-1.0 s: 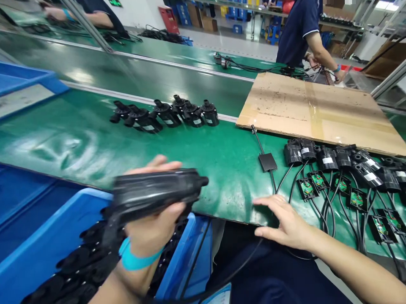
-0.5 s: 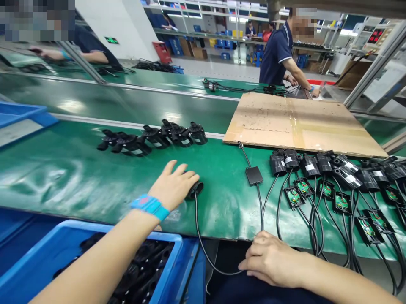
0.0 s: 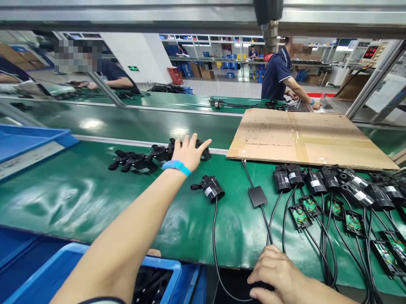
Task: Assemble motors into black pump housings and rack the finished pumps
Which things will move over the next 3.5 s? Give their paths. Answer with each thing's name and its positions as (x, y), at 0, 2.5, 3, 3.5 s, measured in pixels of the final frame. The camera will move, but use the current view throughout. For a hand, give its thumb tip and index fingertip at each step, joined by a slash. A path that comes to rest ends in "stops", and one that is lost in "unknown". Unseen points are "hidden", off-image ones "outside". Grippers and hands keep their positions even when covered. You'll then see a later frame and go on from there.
black pump housing: (204, 152) hidden hidden (176, 238)
motor with green circuit board and cable: hidden (251, 126) (251, 126) (246, 134)
right hand: (249, 302)/(247, 285) (266, 206)/(265, 206) (253, 133)/(254, 126) (244, 135)/(247, 130)

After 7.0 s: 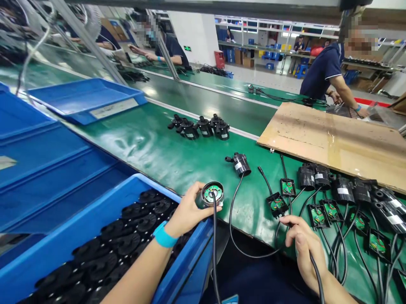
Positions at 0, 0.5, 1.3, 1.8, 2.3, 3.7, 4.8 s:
black pump with cable and control box: (240, 165) (240, 165) (240, 165) (240, 165) (240, 165) (249, 158) (291, 167)
black pump housing: hidden (211, 216) (171, 186) (211, 177) (227, 174) (236, 162) (276, 164)
motor with green circuit board and cable: hidden (213, 215) (145, 188) hidden hidden hidden hidden
right hand: (297, 235)/(287, 249) (298, 240)/(289, 252) (289, 236)/(282, 249) (278, 232)/(275, 242) (274, 241)/(260, 227) (267, 215)/(266, 192) (294, 126)/(292, 117)

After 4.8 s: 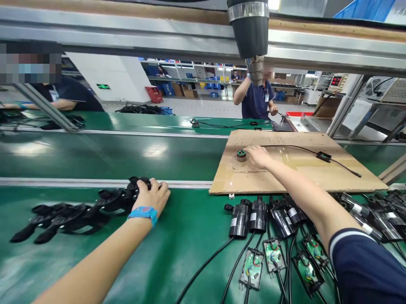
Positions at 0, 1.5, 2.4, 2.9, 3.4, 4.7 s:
motor with green circuit board and cable: (242, 155) hidden outside outside outside outside

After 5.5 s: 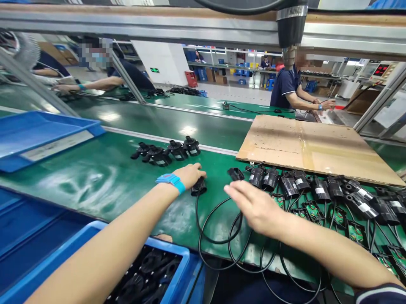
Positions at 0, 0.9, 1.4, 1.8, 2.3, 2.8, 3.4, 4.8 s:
black pump housing: (199, 185) (205, 177) stops
black pump housing: (192, 146) (199, 139) (202, 135) (208, 162) (223, 225) (231, 248) (232, 235) (63, 252)
motor with green circuit board and cable: hidden (262, 130) (262, 130) (265, 135) (251, 191) (238, 246) (234, 233) hidden
left hand: (198, 179)/(205, 180) (199, 140)/(204, 143) (202, 140)/(200, 138) unknown
right hand: (240, 204)/(224, 192) (255, 216)/(251, 211) (265, 135)/(266, 128) (263, 136)/(265, 134) (255, 181)/(253, 179) (246, 231)/(254, 237) (249, 242)/(242, 215) (300, 195)/(297, 198)

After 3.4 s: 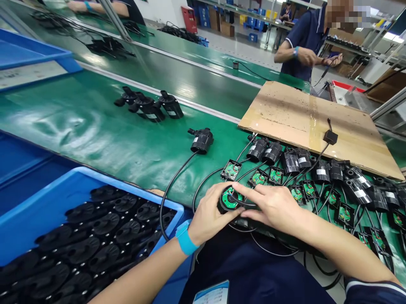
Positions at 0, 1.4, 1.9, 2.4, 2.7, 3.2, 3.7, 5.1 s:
black pump housing: (202, 140) (202, 140) (202, 140) (202, 140) (202, 140) (202, 140) (202, 140) (224, 143)
black pump housing: (229, 200) (10, 187) (99, 170) (179, 177) (176, 180) (154, 151) (192, 135) (213, 136)
motor with green circuit board and cable: (230, 198) hidden hidden (180, 175) (181, 179) hidden hidden hidden
left hand: (240, 207)/(234, 185) (110, 185)/(88, 149) (157, 183)/(151, 163) (189, 184)/(182, 169) (185, 191)/(181, 168) (148, 142)/(161, 144) (181, 127)/(194, 118) (224, 151)/(217, 124)
right hand: (244, 209)/(239, 183) (310, 173)/(304, 175) (300, 176)/(297, 180) (295, 177)/(292, 182) (302, 183)/(299, 186) (305, 166)/(305, 166) (215, 181)/(207, 175) (226, 170)/(224, 173)

